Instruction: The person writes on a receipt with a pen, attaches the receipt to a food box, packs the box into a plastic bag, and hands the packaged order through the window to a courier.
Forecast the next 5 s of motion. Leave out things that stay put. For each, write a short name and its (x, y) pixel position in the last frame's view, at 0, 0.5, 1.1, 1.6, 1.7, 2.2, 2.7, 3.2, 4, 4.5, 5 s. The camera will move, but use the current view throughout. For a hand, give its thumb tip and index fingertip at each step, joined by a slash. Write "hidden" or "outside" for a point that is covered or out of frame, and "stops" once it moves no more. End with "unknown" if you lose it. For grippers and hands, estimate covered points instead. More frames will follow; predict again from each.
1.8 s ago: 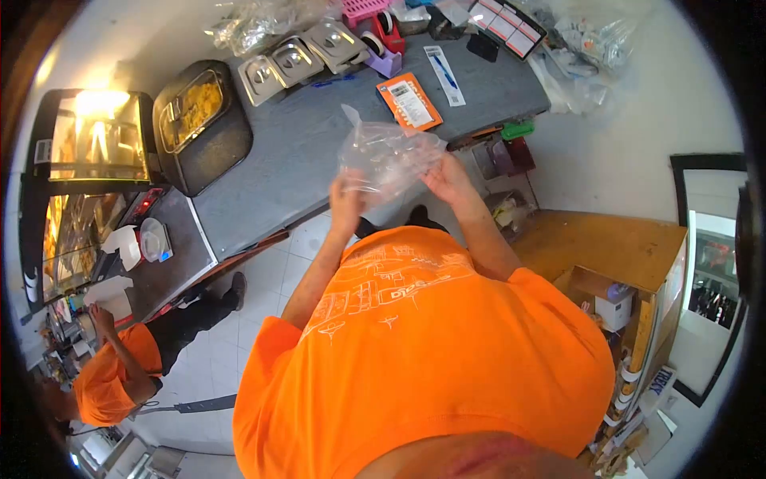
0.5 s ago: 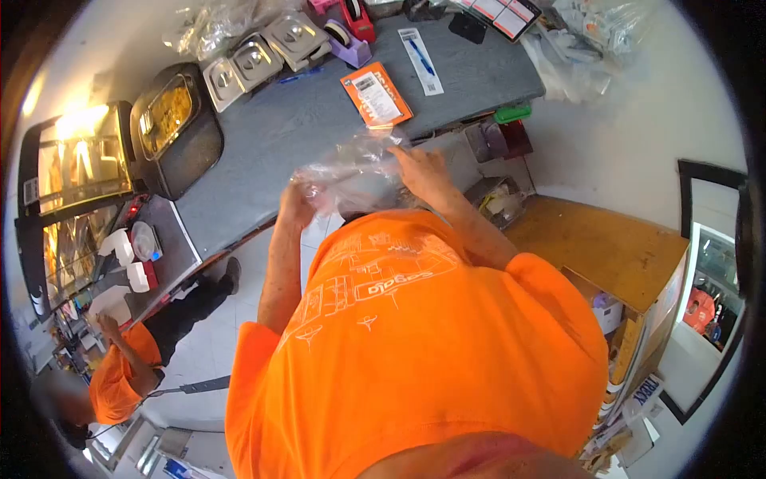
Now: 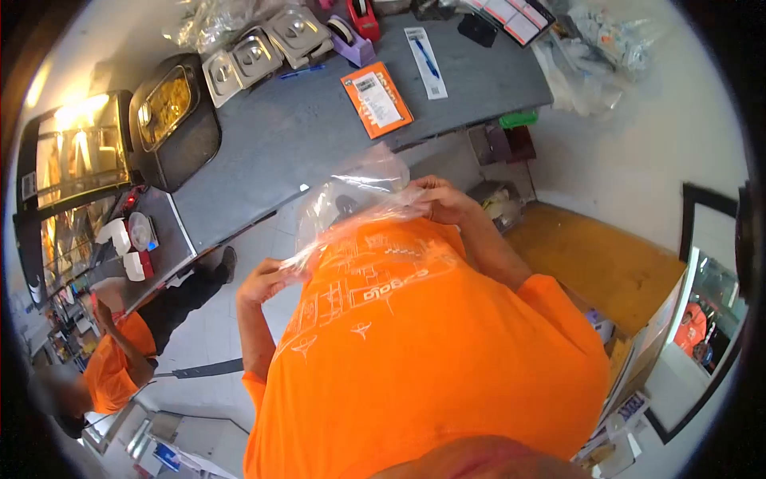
clear plastic bag: (353, 201) (286, 166) (283, 131) (283, 115) (288, 117) (296, 117) (292, 117) (299, 109) stops
bagged red food boxes with receipt: hidden hidden hidden (708, 357) (708, 357) (668, 352) (692, 372) (648, 275) (143, 155) (136, 183) (140, 199)
left hand: (285, 267)/(292, 263) (247, 188)/(253, 175) (244, 150)/(245, 141) (250, 134)/(227, 128) (264, 145)/(242, 139) (288, 140)/(254, 153) (263, 134)/(231, 153) (226, 158)/(198, 151) (159, 225)/(96, 194) (167, 216)/(106, 232) (172, 232)/(113, 246)
right hand: (412, 202)/(399, 196) (311, 147)/(312, 132) (350, 104)/(380, 72) (651, 257)/(659, 263) (672, 340)/(671, 347) (673, 357)/(670, 366) (697, 362)/(695, 359) unknown

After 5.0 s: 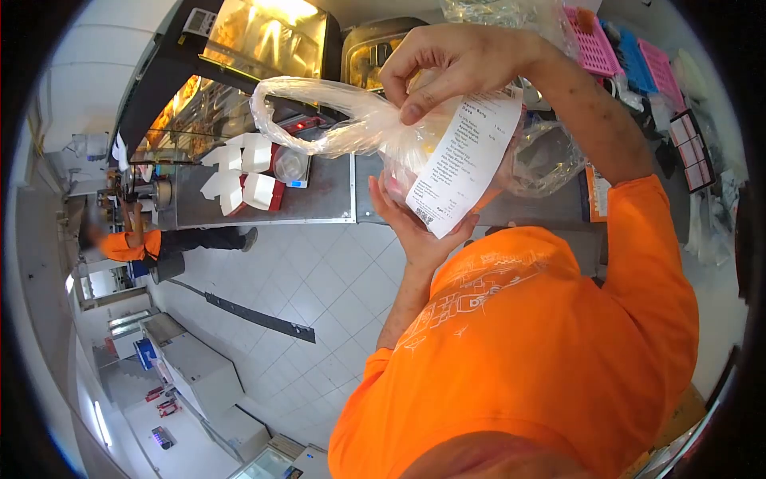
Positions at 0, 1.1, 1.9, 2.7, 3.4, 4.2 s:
clear plastic bag: (545, 159) (545, 159) (545, 159) (545, 159) (540, 172) (529, 172)
orange food box: (597, 194) (597, 194) (597, 194) (597, 194) (614, 193) (526, 176)
bagged red food boxes with receipt: (445, 153) (549, 233) hidden hidden hidden hidden
left hand: (476, 217)/(370, 176) (528, 305)/(471, 233) (678, 397)/(698, 371) (656, 301)/(662, 275) (510, 176)/(501, 165) (503, 179)/(494, 186)
right hand: (406, 127)/(420, 114) (619, 236)/(599, 201) unknown

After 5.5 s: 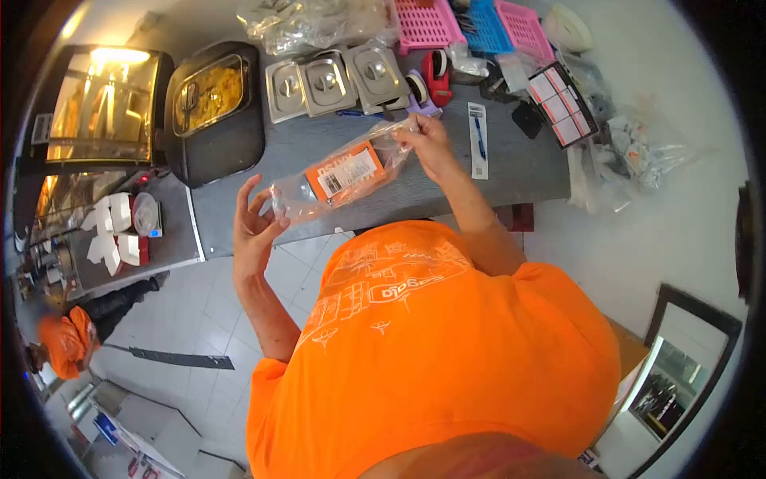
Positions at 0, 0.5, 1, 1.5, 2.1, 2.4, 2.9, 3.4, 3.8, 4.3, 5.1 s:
clear plastic bag: (341, 177) (344, 186) (336, 168) (373, 173) (461, 147) (421, 149) (412, 166) (406, 177) (407, 181) (403, 177) (399, 180)
orange food box: (351, 172) (357, 185) (350, 184) (390, 181) (470, 160) (429, 160) (421, 173) (411, 178) stops
left hand: (286, 204)/(266, 178) (298, 188)/(285, 181) (343, 202)/(324, 169) (366, 169)/(383, 157) (425, 109)/(435, 106) (403, 144)/(413, 127) (417, 174)/(405, 168) (399, 192)/(398, 190) (396, 189)/(391, 189) (404, 184)/(401, 186) (400, 183)/(402, 191)
right hand: (388, 143)/(397, 144) (381, 150)/(387, 133) (368, 193)/(366, 143) (314, 196)/(323, 182) (461, 172)/(486, 145) (487, 107)/(475, 110) (494, 75)/(494, 76) (497, 79)/(496, 80) (421, 177)/(421, 174) (411, 177)/(409, 180) (408, 180)/(407, 181)

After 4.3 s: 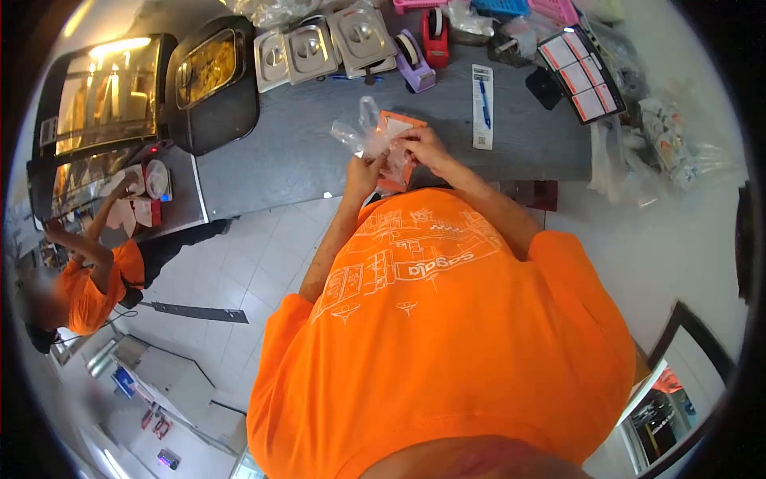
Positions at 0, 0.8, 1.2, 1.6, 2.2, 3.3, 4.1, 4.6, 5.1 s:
clear plastic bag: (383, 144) (379, 147) (380, 147) (380, 148) (383, 145) (345, 141) (349, 157) (343, 162) (341, 158)
orange food box: (397, 148) (396, 149) (397, 149) (398, 148) (399, 147) (359, 140) (369, 155) (364, 156) (363, 155)
white paper receipt: (482, 107) (482, 107) (482, 107) (482, 107) (482, 107) (399, 123) (375, 156) (379, 154) (386, 153)
left hand: (386, 151)/(385, 153) (382, 150)/(387, 158) (382, 150)/(388, 159) (382, 149)/(389, 157) (383, 153)/(389, 155) (386, 168)/(383, 166) (387, 186)/(365, 145) stops
right hand: (394, 143)/(393, 146) (392, 147)/(393, 148) (395, 149)/(394, 149) (395, 149)/(393, 149) (402, 156)/(404, 154) (401, 167)/(393, 159) (422, 72)/(421, 73) (391, 110)/(393, 112) (356, 114)/(374, 93)

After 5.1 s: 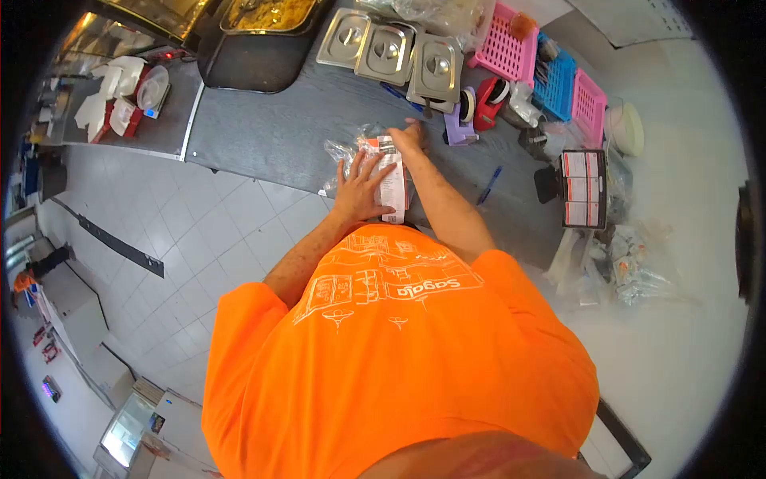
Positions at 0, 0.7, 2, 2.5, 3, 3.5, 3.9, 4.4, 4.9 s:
clear plastic bag: (365, 168) (370, 167) (399, 162) (395, 164) (391, 167) (386, 165) (387, 166) (390, 166) (462, 227)
orange food box: (385, 175) (387, 171) (402, 165) (399, 166) (397, 169) (395, 165) (396, 165) (395, 166) (467, 229)
white paper receipt: (391, 178) (391, 172) (412, 167) (403, 166) (406, 167) (405, 163) (406, 164) (407, 164) (478, 228)
left hand: (390, 213)/(394, 167) (384, 211)/(395, 161) (410, 202)/(408, 152) (401, 203)/(402, 155) (406, 212)/(408, 185) (400, 207)/(397, 207) (407, 192)/(405, 203) (410, 181)/(400, 168) (467, 249)/(471, 240)
right hand: (389, 132)/(412, 121) (474, 151)/(475, 154) (414, 198)/(412, 203) (412, 210)/(412, 210) (412, 215)/(410, 219) (413, 207)/(409, 208) (411, 205)/(408, 205) (409, 200)/(416, 205) (468, 261)/(491, 236)

